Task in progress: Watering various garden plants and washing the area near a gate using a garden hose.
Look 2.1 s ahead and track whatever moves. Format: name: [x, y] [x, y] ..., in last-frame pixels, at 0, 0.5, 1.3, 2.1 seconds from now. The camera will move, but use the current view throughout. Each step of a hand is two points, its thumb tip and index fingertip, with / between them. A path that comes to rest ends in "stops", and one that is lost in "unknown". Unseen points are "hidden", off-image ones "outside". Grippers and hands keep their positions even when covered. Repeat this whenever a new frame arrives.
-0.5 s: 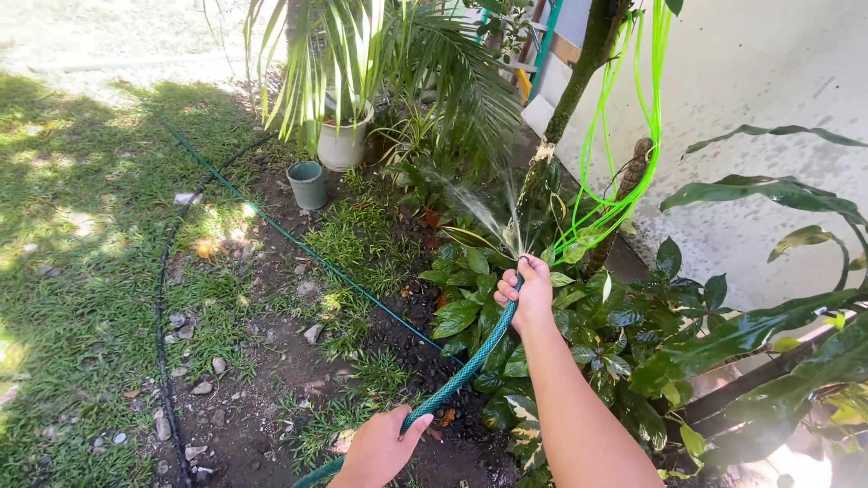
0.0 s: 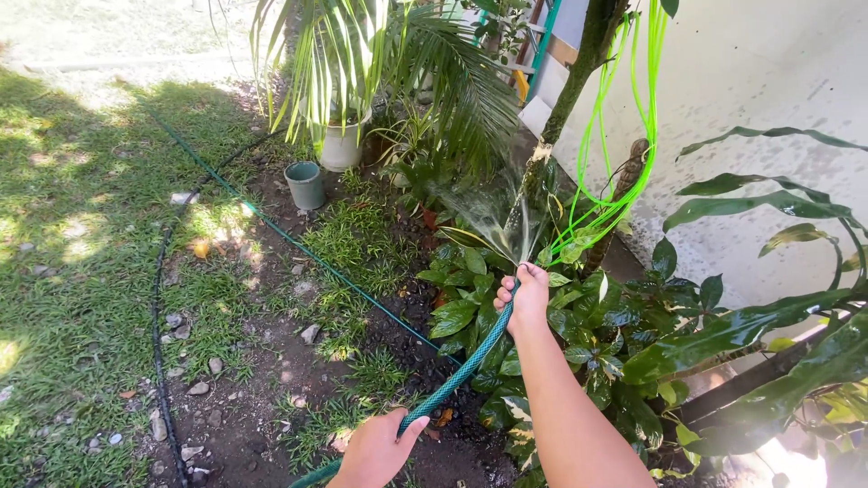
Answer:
green garden hose: [469, 369] [471, 371] [485, 362] [501, 464]
left hand: [424, 420]/[404, 430] [425, 418]/[405, 432] [445, 405]/[424, 420] [445, 475]/[413, 480]
right hand: [522, 264]/[521, 265] [539, 279]/[536, 277] [554, 263]/[553, 261] [595, 425]/[595, 428]

